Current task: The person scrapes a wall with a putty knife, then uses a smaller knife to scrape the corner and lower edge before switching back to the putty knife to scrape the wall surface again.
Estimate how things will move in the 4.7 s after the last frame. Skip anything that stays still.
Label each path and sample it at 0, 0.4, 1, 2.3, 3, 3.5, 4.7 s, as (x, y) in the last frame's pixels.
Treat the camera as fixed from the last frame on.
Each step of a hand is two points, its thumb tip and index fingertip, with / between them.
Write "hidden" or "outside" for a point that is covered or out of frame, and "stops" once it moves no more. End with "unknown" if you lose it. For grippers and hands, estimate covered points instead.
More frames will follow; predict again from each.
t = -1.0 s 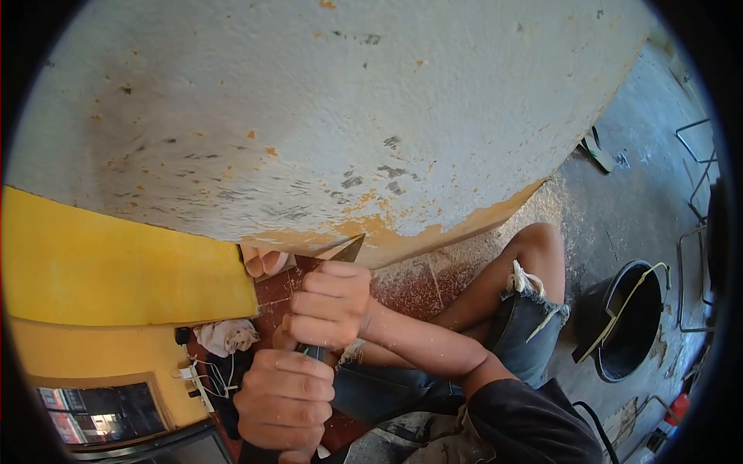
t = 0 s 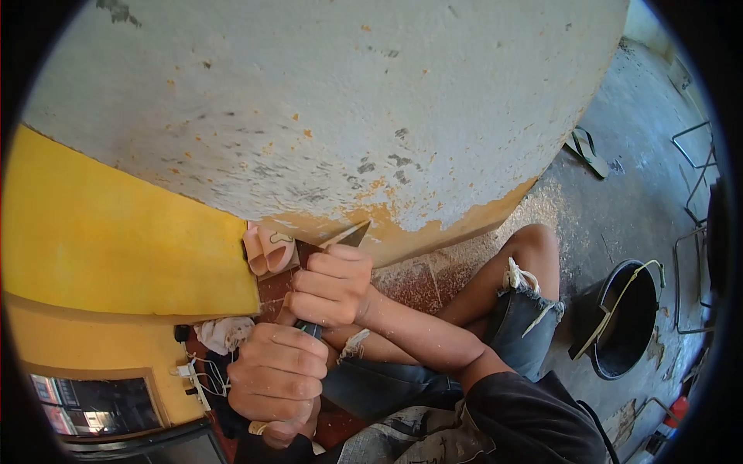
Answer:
putty knife with dark green handle: (326, 276) (330, 271) (335, 266) (335, 270) (331, 271) (340, 267) (355, 277)
left hand: (285, 399)/(289, 388) (275, 370)/(290, 367) (307, 396)/(306, 376) (317, 406)/(310, 387) (311, 399)/(320, 381) (328, 371)/(324, 361) (345, 365)/(349, 352)
right hand: (299, 291)/(314, 287) (299, 290)/(310, 285) (306, 293)/(317, 289) (301, 292)/(316, 289) (306, 300)/(315, 289) (315, 296)/(331, 290) (335, 302)/(347, 295)

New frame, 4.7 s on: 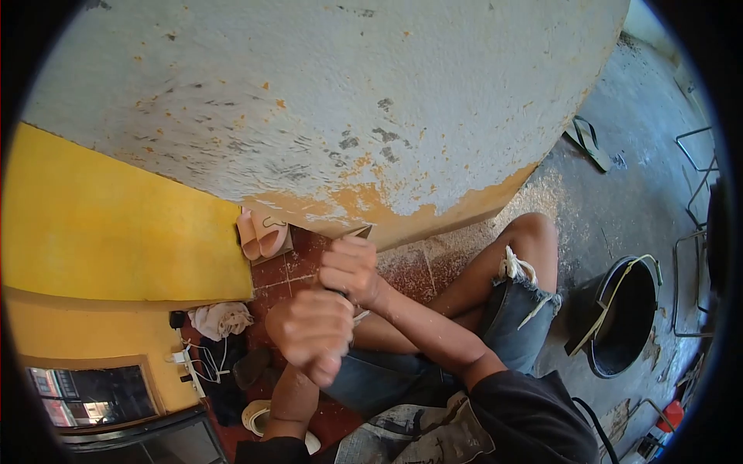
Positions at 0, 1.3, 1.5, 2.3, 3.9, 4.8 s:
putty knife with dark green handle: (341, 261) (412, 308) (437, 321) (531, 232) (521, 232) (512, 234)
left hand: (325, 353)/(333, 339) (472, 359)/(451, 361) (480, 396)/(464, 391) (425, 340)/(418, 347) outside outside
right hand: (323, 286)/(334, 279) (447, 311)/(437, 306) (441, 326)/(435, 331) (516, 241)/(516, 238) (513, 234)/(507, 235) (504, 244)/(492, 255)

